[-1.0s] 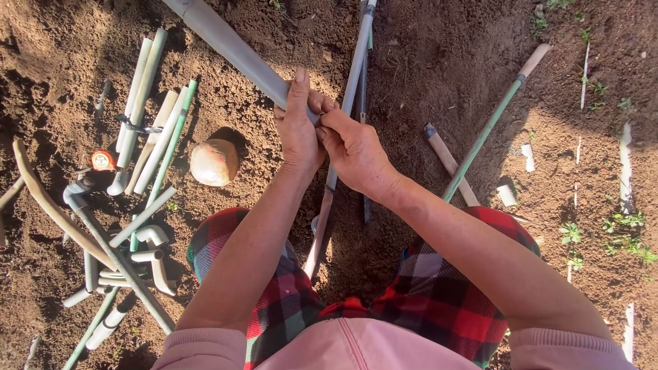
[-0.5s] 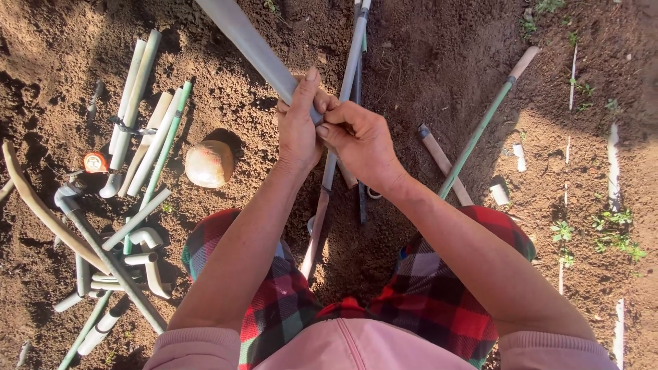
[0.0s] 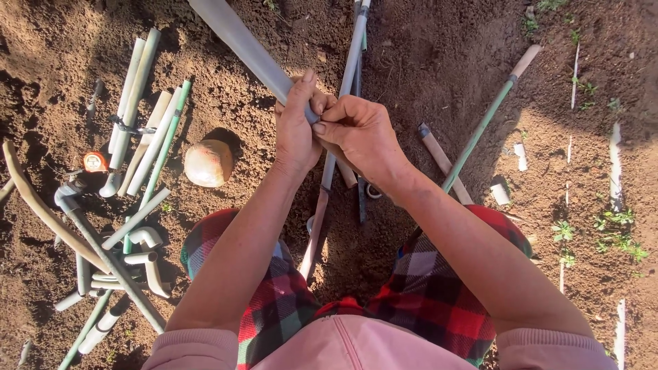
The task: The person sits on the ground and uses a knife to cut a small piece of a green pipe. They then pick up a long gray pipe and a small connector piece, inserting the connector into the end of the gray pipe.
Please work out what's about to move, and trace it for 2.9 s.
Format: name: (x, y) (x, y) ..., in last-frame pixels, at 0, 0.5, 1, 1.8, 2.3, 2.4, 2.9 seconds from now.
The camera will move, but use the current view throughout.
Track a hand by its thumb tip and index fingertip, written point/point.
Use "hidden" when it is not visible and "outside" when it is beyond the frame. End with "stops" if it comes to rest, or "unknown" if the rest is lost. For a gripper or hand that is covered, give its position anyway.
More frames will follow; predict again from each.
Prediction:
long gray pipe: (250, 51) (246, 55) (242, 66) (254, 69) (194, 115) (190, 116) (197, 143)
brownish pipe piece: (337, 150) (340, 151) (332, 138) (319, 116) (341, 170) (350, 157) (337, 187)
left hand: (309, 76)/(309, 86) (307, 78)/(310, 89) (294, 79)/(309, 91) (277, 60)/(300, 76) (241, 99)/(261, 119) (242, 111)/(254, 122) (240, 175)/(260, 173)
right hand: (314, 131)/(325, 129) (317, 128)/(323, 123) (321, 143)/(324, 137) (315, 129)/(307, 104) (293, 144)/(286, 133) (302, 123)/(297, 110) (299, 154)/(299, 155)

